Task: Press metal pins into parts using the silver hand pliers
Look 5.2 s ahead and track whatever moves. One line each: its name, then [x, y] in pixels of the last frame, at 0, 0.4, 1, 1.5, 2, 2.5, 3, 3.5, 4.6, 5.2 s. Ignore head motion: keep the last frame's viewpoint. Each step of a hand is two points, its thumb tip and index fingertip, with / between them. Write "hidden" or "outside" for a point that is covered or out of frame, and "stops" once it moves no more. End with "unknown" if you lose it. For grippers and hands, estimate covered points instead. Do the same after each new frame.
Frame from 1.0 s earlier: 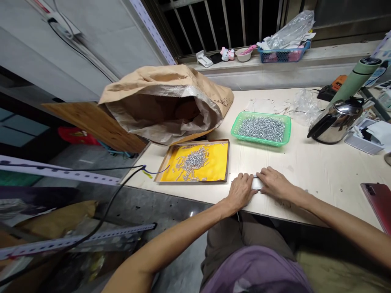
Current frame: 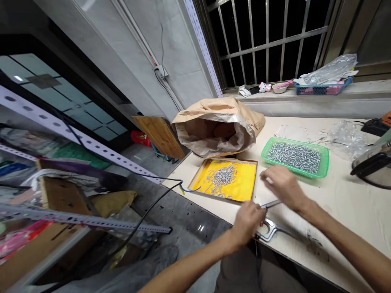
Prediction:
silver hand pliers: [269, 223] [270, 220] [271, 219] [271, 220] [270, 218] [270, 221] [271, 222] [270, 221] [287, 221] [269, 221]
left hand: [257, 204]/[260, 204] [233, 179]/[234, 182] [261, 221]/[259, 225] [263, 224]/[257, 231] [258, 228]/[255, 233] [257, 228]/[255, 234] [259, 227]/[255, 232] [259, 228]/[255, 235] [284, 222]/[281, 220] [298, 251]/[299, 234]
right hand: [263, 176]/[261, 179] [279, 202]/[276, 202] [283, 229]/[283, 231] [283, 229]/[283, 231] [285, 229]/[284, 232] [279, 233]/[278, 200] [280, 231]/[281, 207] [280, 229]/[281, 208] [293, 222]/[292, 225] [284, 200]/[284, 201]

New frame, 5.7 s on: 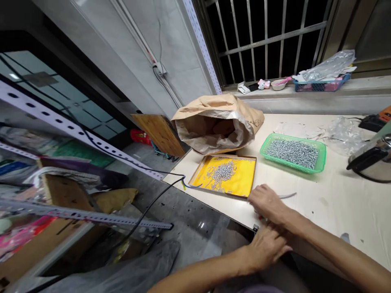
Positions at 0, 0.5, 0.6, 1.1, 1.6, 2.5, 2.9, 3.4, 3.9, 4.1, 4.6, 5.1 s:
silver hand pliers: [263, 215] [266, 213] [268, 214] [269, 214] [268, 214] [268, 215] [276, 219] [282, 216] [271, 210] [268, 213] [260, 221] [270, 213]
left hand: [289, 245]/[289, 235] [232, 172]/[233, 175] [231, 172]/[234, 175] [258, 214]/[257, 217] [258, 219]/[256, 224] [256, 221]/[255, 227] [272, 226]/[279, 209] [281, 223]/[278, 212] [283, 226]/[288, 215] [291, 237]/[294, 224] [247, 214]/[251, 213] [230, 172]/[232, 175]
right hand: [252, 198]/[252, 201] [286, 183]/[280, 182] [282, 203]/[278, 203] [280, 224]/[278, 226] [280, 224]/[278, 225] [282, 223]/[277, 199] [283, 226]/[278, 202] [288, 218]/[287, 215] [287, 202]/[288, 201] [278, 198]/[277, 191] [252, 209]/[251, 211] [275, 190]/[270, 187]

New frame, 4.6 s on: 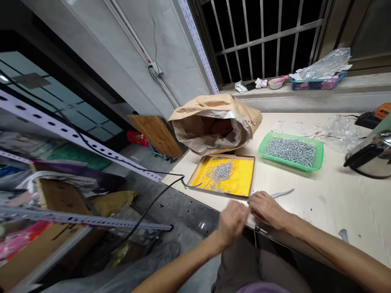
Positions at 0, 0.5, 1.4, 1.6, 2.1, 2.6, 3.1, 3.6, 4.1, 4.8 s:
silver hand pliers: [260, 219] [269, 211] [270, 212] [269, 212] [270, 212] [269, 211] [281, 212] [282, 212] [266, 215] [267, 212]
left hand: [247, 212]/[251, 212] [230, 171]/[231, 174] [258, 221]/[257, 225] [258, 222]/[256, 225] [259, 222]/[256, 224] [259, 221]/[254, 226] [278, 219]/[281, 202] [279, 216]/[279, 206] [295, 245]/[298, 228] [233, 169]/[233, 171]
right hand: [251, 208]/[251, 210] [274, 188]/[269, 185] [283, 220]/[278, 222] [284, 220]/[278, 222] [278, 221]/[277, 200] [282, 219]/[280, 198] [285, 222]/[284, 207] [284, 216]/[285, 209] [271, 199]/[268, 199] [287, 151]/[284, 146]

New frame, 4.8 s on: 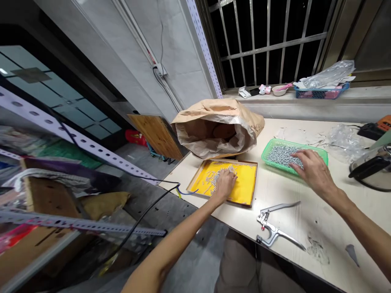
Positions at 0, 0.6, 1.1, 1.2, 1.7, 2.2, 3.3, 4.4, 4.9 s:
silver hand pliers: [271, 225] [273, 225] [273, 224] [272, 224] [270, 224] [285, 229] [270, 224] [269, 221] [279, 225]
left hand: [235, 176]/[235, 178] [259, 215]/[256, 216] [262, 233]/[256, 237] [263, 233]/[257, 237] [266, 233]/[254, 237] [280, 229]/[287, 213] [288, 246]/[295, 237] [232, 173]/[231, 177] unknown
right hand: [292, 160]/[289, 155] [288, 237]/[286, 239] [288, 237]/[286, 238] [287, 237]/[286, 238] [284, 232]/[281, 207] [286, 240]/[288, 214] [295, 214]/[293, 214] [288, 175]/[286, 169] [276, 239]/[280, 219]

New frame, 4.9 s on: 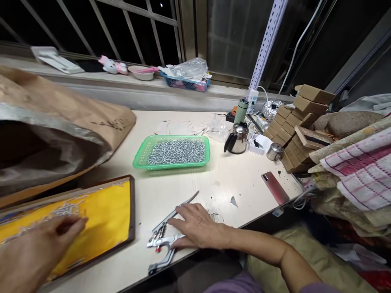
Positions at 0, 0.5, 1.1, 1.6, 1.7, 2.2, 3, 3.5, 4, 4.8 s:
silver hand pliers: [169, 234] [172, 235] [165, 239] [165, 238] [165, 237] [164, 238] [166, 236] [183, 222] [179, 220] [157, 243]
right hand: [168, 250]/[172, 225] [175, 249]/[180, 224] [182, 242]/[179, 221] [183, 243]/[183, 217] [183, 243]/[183, 217] [181, 241]/[176, 214] [180, 234]/[174, 221] [190, 226]/[188, 216] [188, 214]/[189, 208] [127, 265]/[132, 267]

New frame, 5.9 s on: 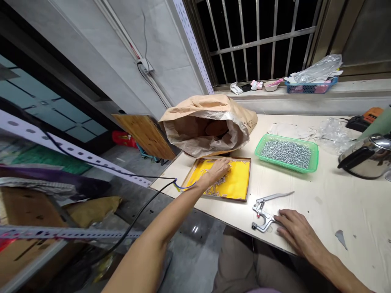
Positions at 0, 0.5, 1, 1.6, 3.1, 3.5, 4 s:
silver hand pliers: [266, 212] [268, 212] [267, 213] [268, 215] [267, 218] [274, 218] [283, 215]
small metal pin: hidden hidden [256, 215] [258, 220] [257, 223] hidden hidden
left hand: [226, 168]/[226, 169] [242, 216]/[245, 218] [258, 217]/[252, 219] [261, 226]/[251, 225] [260, 226]/[251, 231] [272, 229]/[275, 208] [281, 222]/[280, 214]
right hand: [280, 224]/[274, 217] [281, 223]/[277, 218] [281, 225]/[276, 218] [279, 224]/[275, 210] [276, 225]/[272, 203] [281, 226]/[275, 201] [288, 223]/[288, 216]

